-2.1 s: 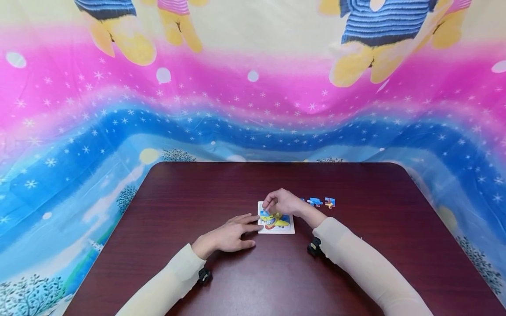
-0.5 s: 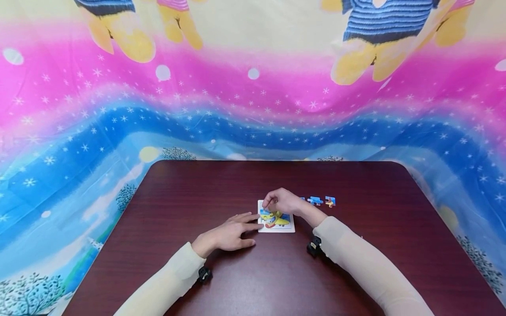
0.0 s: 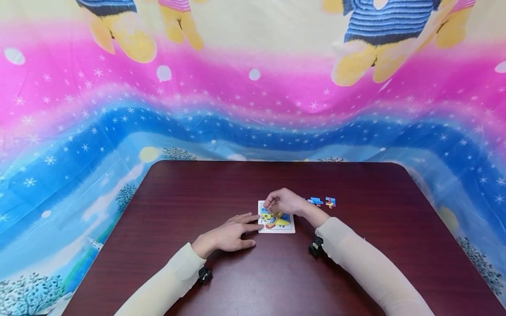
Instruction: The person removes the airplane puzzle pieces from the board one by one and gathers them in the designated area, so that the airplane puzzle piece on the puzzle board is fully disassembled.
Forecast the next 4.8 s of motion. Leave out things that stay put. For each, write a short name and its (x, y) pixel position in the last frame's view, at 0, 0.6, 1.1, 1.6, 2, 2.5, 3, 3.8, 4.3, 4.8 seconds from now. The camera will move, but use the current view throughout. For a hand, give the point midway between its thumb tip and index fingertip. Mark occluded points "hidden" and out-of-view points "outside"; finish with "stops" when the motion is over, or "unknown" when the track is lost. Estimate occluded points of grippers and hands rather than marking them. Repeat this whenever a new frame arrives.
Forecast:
blue and yellow puzzle piece: (267, 214) (276, 212) (286, 211) (298, 212) (304, 215) stops
right hand: (269, 211) (279, 209) (290, 209) (303, 210) (308, 212) (308, 213) (306, 211) (290, 209) (282, 209) (279, 209)

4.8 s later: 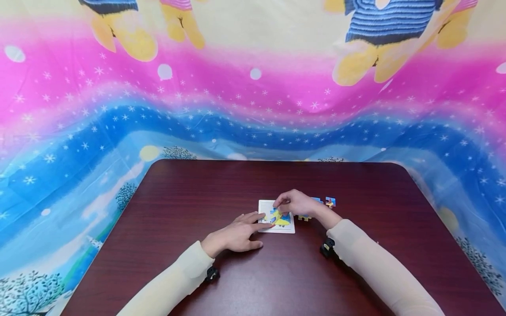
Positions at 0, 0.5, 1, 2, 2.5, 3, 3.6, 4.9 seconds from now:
mostly yellow puzzle piece: (277, 215) (276, 215) (276, 214) (276, 213) (275, 211) (283, 211) (298, 211) (319, 215)
right hand: (279, 209) (277, 210) (277, 210) (277, 210) (278, 208) (284, 206) (301, 204) (322, 209)

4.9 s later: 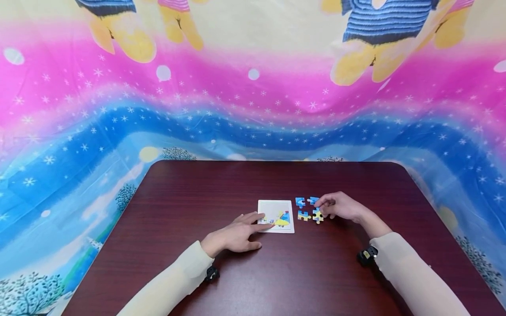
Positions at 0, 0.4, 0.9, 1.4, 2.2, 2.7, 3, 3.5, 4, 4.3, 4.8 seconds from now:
right hand: (322, 209) (322, 209) (322, 208) (312, 208) (295, 212) (287, 210) stops

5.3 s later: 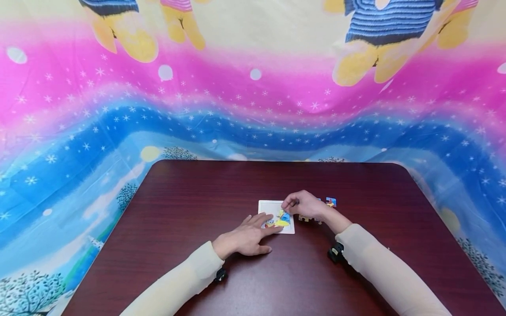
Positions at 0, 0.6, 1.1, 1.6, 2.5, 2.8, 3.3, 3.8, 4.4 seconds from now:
mostly blue puzzle piece: (284, 214) (290, 213) (302, 212) (315, 212) (334, 213) (336, 215) stops
right hand: (287, 211) (294, 209) (307, 206) (320, 206) (339, 207) (341, 209) (341, 210) (332, 208) (321, 210)

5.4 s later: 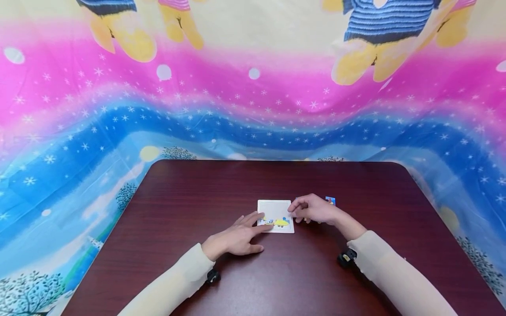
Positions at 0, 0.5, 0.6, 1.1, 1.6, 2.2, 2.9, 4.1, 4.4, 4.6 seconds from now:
left hand: (271, 238) (267, 237) (266, 236) (263, 229) (262, 225) unknown
right hand: (294, 214) (285, 215) (284, 215) (280, 216) (273, 218) stops

